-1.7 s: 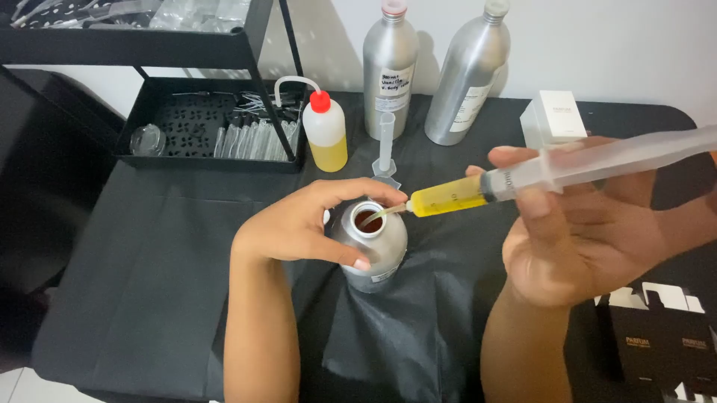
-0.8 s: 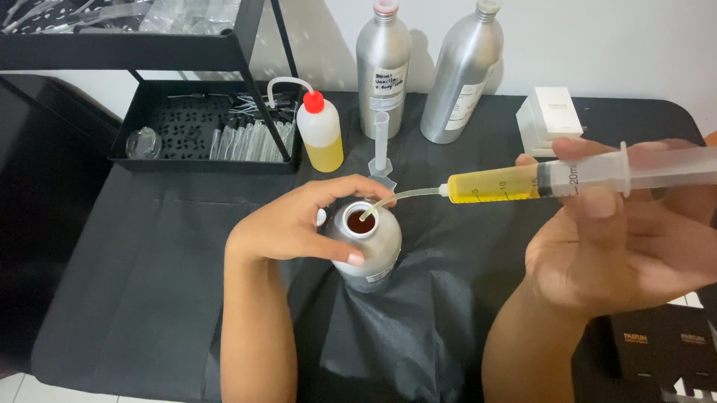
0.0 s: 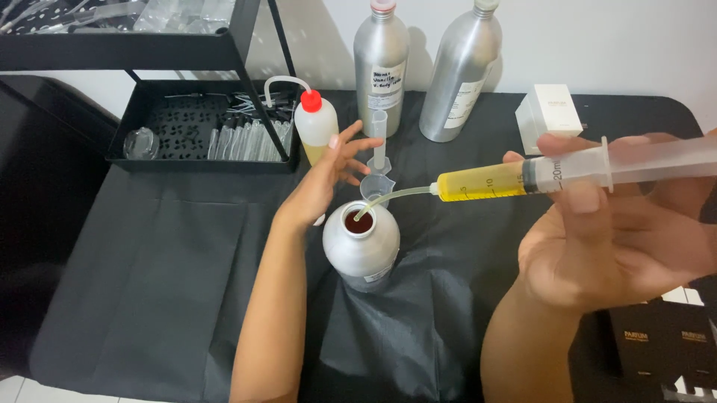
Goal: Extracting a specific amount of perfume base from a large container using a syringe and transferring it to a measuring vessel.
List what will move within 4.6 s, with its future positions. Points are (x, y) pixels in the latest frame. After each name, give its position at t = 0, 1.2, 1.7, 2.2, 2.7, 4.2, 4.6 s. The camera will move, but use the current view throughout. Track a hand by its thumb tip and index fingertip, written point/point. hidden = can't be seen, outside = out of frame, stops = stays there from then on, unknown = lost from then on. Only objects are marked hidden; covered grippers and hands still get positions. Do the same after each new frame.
clear plastic syringe with tube: (540, 175) (512, 180) (513, 182) (513, 180) (511, 183) (540, 172) (533, 176)
clear plastic graduated cylinder: (380, 141) (380, 141) (380, 141) (374, 141) (353, 122) (307, 189) (312, 195)
left hand: (335, 137)/(362, 121) (351, 134)/(370, 111) (359, 136)/(392, 128) (370, 146)/(386, 124) (361, 139)/(356, 103) (316, 193)/(308, 173) (318, 200)/(315, 179)
right hand: (582, 174)/(624, 157) (552, 175)/(706, 162) (555, 177)/outside (558, 177)/outside (551, 182)/outside (584, 170)/outside (576, 170)/outside

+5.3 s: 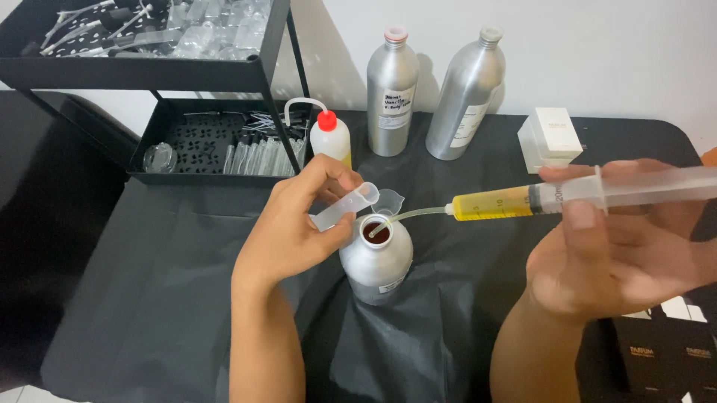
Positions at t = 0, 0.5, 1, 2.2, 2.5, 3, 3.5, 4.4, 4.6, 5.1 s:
clear plastic syringe with tube: (544, 198) (563, 206) (581, 199) (601, 188) (588, 186) (554, 186) (541, 176) (500, 167) (496, 171) (495, 171)
clear plastic graduated cylinder: (338, 210) (332, 208) (332, 206) (347, 201) (348, 194) (346, 192) (338, 191) (351, 191) (356, 193) (358, 195)
left hand: (347, 215)/(350, 194) (348, 215)/(344, 206) (352, 208)/(354, 190) (364, 206)/(375, 190) (361, 197)/(378, 172) (365, 192)/(383, 162) (360, 189)/(373, 149) (369, 196)/(393, 162) (372, 198)/(397, 164) (376, 198)/(399, 165)
right hand: (586, 197)/outside (609, 202)/(710, 200) (629, 201)/(680, 181) (642, 198)/(682, 183) (624, 194)/(667, 182) (590, 193)/(710, 205) (576, 182)/outside (533, 164)/(683, 163) (531, 170)/(671, 166) (532, 174)/(637, 167)

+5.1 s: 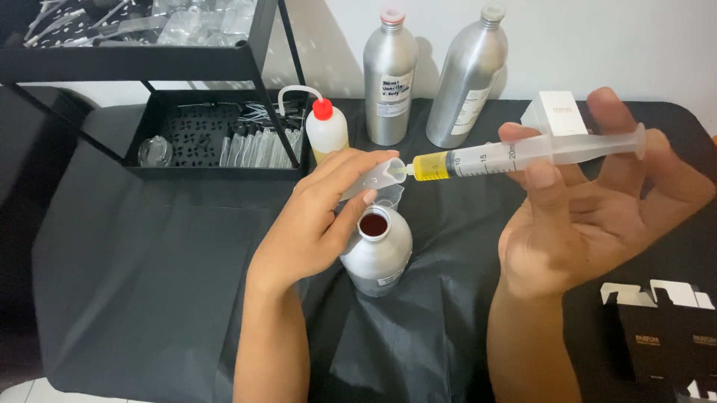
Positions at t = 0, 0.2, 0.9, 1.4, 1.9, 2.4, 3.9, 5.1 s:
clear plastic syringe with tube: (495, 158) (495, 158) (490, 160) (481, 177) (490, 190) (495, 185) (554, 236) (566, 222)
clear plastic graduated cylinder: (352, 187) (353, 187) (357, 190) (351, 181) (351, 186) (357, 187) (423, 215) (475, 258)
left hand: (370, 190)/(394, 154) (373, 191)/(397, 156) (375, 193)/(397, 158) (364, 187)/(390, 156) (365, 187)/(386, 159) (374, 191)/(397, 166) (421, 215)/(448, 198) (484, 269)/(498, 234)
right hand: (536, 160)/(651, 150) (538, 162)/(636, 148) (539, 159)/(591, 150) (511, 193)/(575, 170) (509, 191)/(624, 194) (514, 188)/(661, 188) (617, 275)/outside (603, 235)/(692, 190)

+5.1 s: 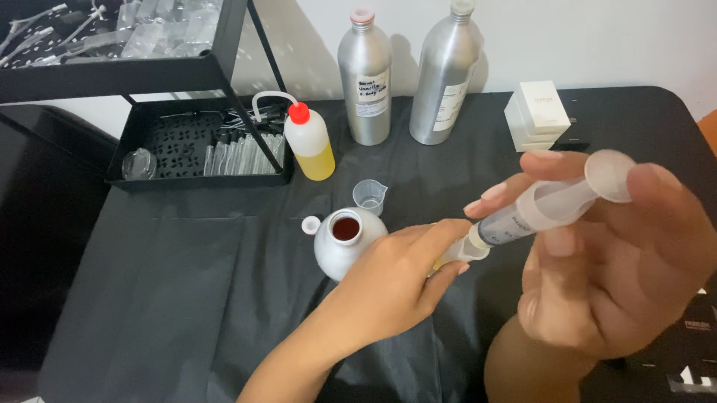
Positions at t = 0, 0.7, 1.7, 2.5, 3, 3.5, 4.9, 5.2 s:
clear plastic syringe with tube: (524, 216) (508, 205) (505, 201) (555, 218) (544, 226) (522, 255) (520, 244) (524, 248)
clear plastic graduated cylinder: (450, 255) (447, 256) (445, 252) (456, 258) (462, 263) stops
left hand: (460, 266)/(471, 229) (456, 268)/(455, 243) (455, 261)/(453, 240) (459, 265)/(474, 241) (456, 270)/(470, 255) (456, 272)/(469, 252) (452, 275)/(459, 258) (450, 273)/(446, 265)
right hand: (563, 227)/(637, 179) (542, 213)/(570, 170) (548, 204)/(591, 144) (624, 209)/(603, 140) (612, 208)/(557, 162) (545, 254)/(505, 211) (596, 249)/(492, 215) (619, 238)/(493, 236)

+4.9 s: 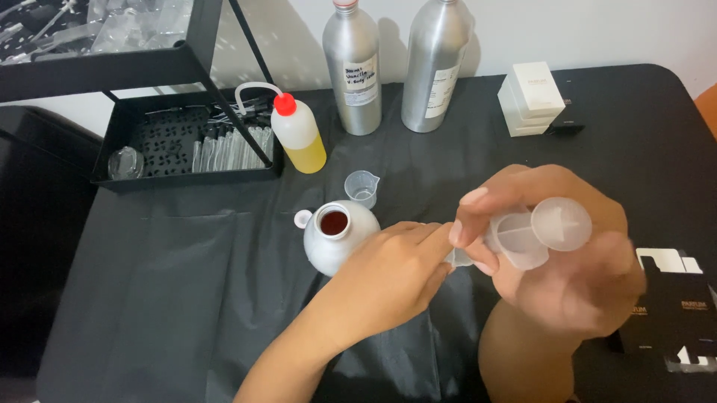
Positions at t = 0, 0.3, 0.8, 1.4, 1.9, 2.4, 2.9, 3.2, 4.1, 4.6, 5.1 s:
clear plastic syringe with tube: (510, 238) (514, 243) (515, 244) (523, 244) (536, 248) (541, 245) (537, 239) (533, 241) (502, 246) (588, 265) (604, 263)
left hand: (444, 268)/(451, 251) (443, 266)/(439, 258) (443, 266)/(437, 259) (443, 266)/(441, 260) (439, 264)/(449, 254) (440, 263)/(445, 256) (439, 261)/(445, 254) (442, 263)/(441, 260) (439, 265)/(442, 266) (436, 264)/(446, 257) (439, 266)/(446, 257)
right hand: (589, 243)/(480, 208) (613, 231)/(482, 230) (602, 233)/(487, 229) (601, 242)/(503, 230) (606, 247)/(518, 232) (601, 245)/(531, 224) (609, 236)/(526, 218) (593, 240)/(517, 223) (529, 235)/(462, 234) outside/(602, 260) outside/(692, 273)

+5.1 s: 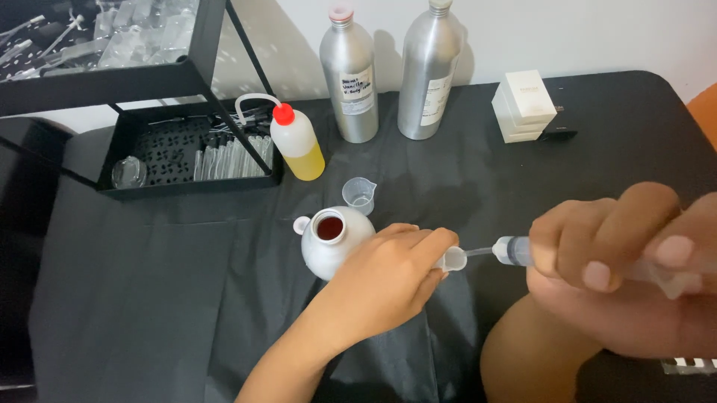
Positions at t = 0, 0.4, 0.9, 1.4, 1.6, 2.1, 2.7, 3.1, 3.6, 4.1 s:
clear plastic syringe with tube: (583, 260) (591, 247) (645, 221) (627, 153) (621, 138) (534, 111) (437, 157) (435, 169) (408, 176) (355, 191)
clear plastic graduated cylinder: (446, 262) (446, 263) (436, 267) (416, 256) (411, 254) (345, 210) (277, 179) (248, 178) (227, 181) (226, 190)
left hand: (433, 268)/(439, 258) (434, 266)/(441, 257) (436, 274)/(446, 257) (424, 268)/(429, 247) (409, 264)/(412, 242) (340, 226)/(311, 193) (274, 185)/(243, 155) (248, 179)/(212, 150) (227, 177)/(190, 148) (228, 179)/(214, 147)
right hand: (695, 289)/(660, 267) outside/(668, 275) (676, 224)/(705, 230) outside (713, 162)/(702, 132) (542, 95)/(605, 54) (444, 167)/(455, 131) (443, 174)/(452, 142) (404, 174)/(413, 139) (312, 202)/(310, 185)

